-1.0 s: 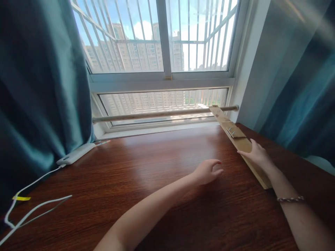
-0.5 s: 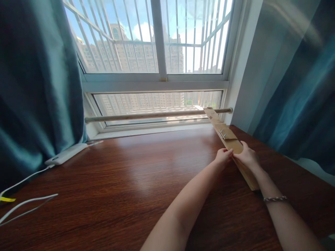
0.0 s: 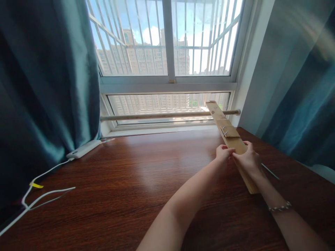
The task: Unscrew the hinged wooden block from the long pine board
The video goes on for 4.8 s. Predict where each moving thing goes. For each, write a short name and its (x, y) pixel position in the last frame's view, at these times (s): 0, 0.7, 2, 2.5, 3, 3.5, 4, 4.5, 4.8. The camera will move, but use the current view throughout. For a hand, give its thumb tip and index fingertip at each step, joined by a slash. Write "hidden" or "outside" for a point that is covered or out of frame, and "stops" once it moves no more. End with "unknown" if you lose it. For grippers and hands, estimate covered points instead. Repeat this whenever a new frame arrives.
long pine board: (232, 142) (157, 155) (119, 155) (119, 156) (118, 156) (123, 157) (150, 155) (152, 158) (164, 158)
small wooden block with metal hinge: (230, 132) (156, 134) (123, 139) (123, 140) (123, 140) (126, 140) (149, 139) (151, 141) (160, 142)
left hand: (236, 150)/(229, 147) (150, 163)/(149, 159) (112, 163)/(116, 159) (112, 163)/(116, 160) (111, 162)/(114, 161) (120, 158)/(121, 153) (146, 155)/(147, 150) (148, 158)/(150, 153) (159, 160)/(159, 153)
right hand: (233, 151)/(244, 143) (162, 170)/(158, 166) (123, 168)/(121, 166) unknown

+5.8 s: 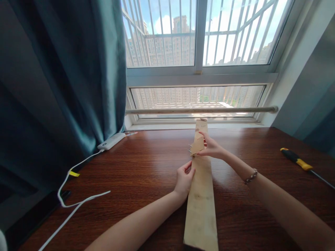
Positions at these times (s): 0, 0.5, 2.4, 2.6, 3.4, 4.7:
long pine board: (202, 171) (205, 164) (209, 154) stops
small wooden block with metal hinge: (197, 144) (197, 138) (189, 140) stops
black and yellow screwdriver: (304, 165) (304, 165) (291, 146) (269, 112) (215, 115) (221, 117)
left hand: (199, 167)/(196, 160) (202, 159)/(198, 151) (195, 143)/(193, 140) stops
right hand: (197, 154)/(197, 133) (194, 146)/(194, 126) (290, 150)/(293, 150) (265, 117)/(272, 113) (207, 119)/(210, 118) (214, 116)/(217, 118)

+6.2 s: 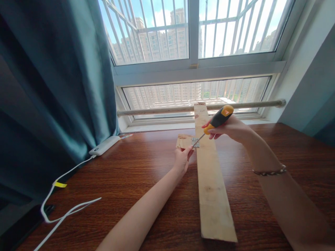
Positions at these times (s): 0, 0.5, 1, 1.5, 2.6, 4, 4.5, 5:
black and yellow screwdriver: hidden (213, 122) (212, 122) (200, 137) (198, 139) (221, 130) (231, 147) (222, 161)
right hand: (208, 132)/(205, 127) (209, 118)/(215, 124) (212, 117)/(217, 123) (194, 138)/(195, 134) (197, 140)/(194, 138) (211, 123)/(216, 125) (226, 139)/(232, 139) (220, 153)/(225, 151)

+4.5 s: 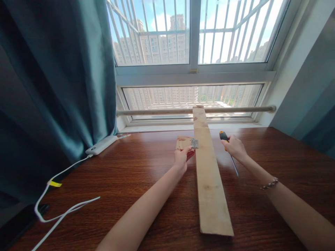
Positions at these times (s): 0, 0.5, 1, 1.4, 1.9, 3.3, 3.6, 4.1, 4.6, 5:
black and yellow screwdriver: (228, 146) (220, 158) stops
small metal screws: hidden hidden hidden hidden hidden hidden (209, 126) (207, 133) hidden hidden
right hand: (222, 140)/(227, 140) (217, 154)/(221, 152) (207, 142)/(206, 141) (194, 145)/(193, 148) (198, 133)/(197, 135) (197, 136)/(198, 137) (208, 126)/(211, 127) (210, 135)/(209, 131) (195, 147)/(197, 146) (194, 144)/(195, 145)

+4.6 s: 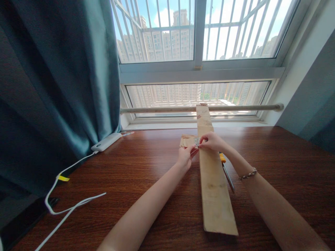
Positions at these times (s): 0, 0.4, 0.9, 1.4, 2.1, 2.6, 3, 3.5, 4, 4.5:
small wooden block with metal hinge: (187, 141) (188, 141) (188, 139) (187, 140) (178, 143) (164, 158) (165, 158) (157, 153) (159, 152) (157, 149)
left hand: (196, 145)/(194, 142) (196, 145)/(194, 142) (197, 144)/(195, 141) (195, 144)/(193, 140) (184, 145)/(187, 145) (177, 168)/(173, 164) (174, 169)/(172, 164) (167, 160)/(165, 158) (169, 159)/(167, 155) (166, 154)/(165, 153)
right hand: (199, 146)/(200, 145) (198, 143)/(199, 143) (199, 144)/(199, 143) (200, 145)/(200, 147) (191, 147)/(193, 148) (173, 178)/(175, 177) (171, 175)/(174, 177) (169, 166)/(167, 165) (169, 166)/(165, 168) (167, 155)/(169, 157)

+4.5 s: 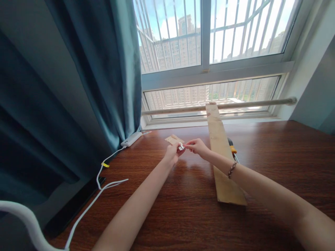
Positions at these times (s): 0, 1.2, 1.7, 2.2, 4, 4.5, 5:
long pine board: (219, 146) (219, 146) (219, 146) (219, 146) (220, 147) (182, 144) (153, 143)
small wooden block with metal hinge: (174, 141) (178, 148) (177, 148) (176, 149) stops
small metal screws: hidden (188, 140) (186, 147) hidden (186, 149) stops
left hand: (182, 144)/(181, 143) (176, 141)/(172, 142) (178, 143)/(174, 145) (174, 148)/(173, 148) (219, 158)/(219, 159) (178, 152)/(180, 150) (148, 153)/(151, 150)
right hand: (183, 145)/(184, 148) (191, 140)/(191, 142) (184, 144)/(186, 147) (181, 147)/(182, 146) (230, 156)/(225, 156) (188, 152)/(185, 151) (158, 152)/(156, 152)

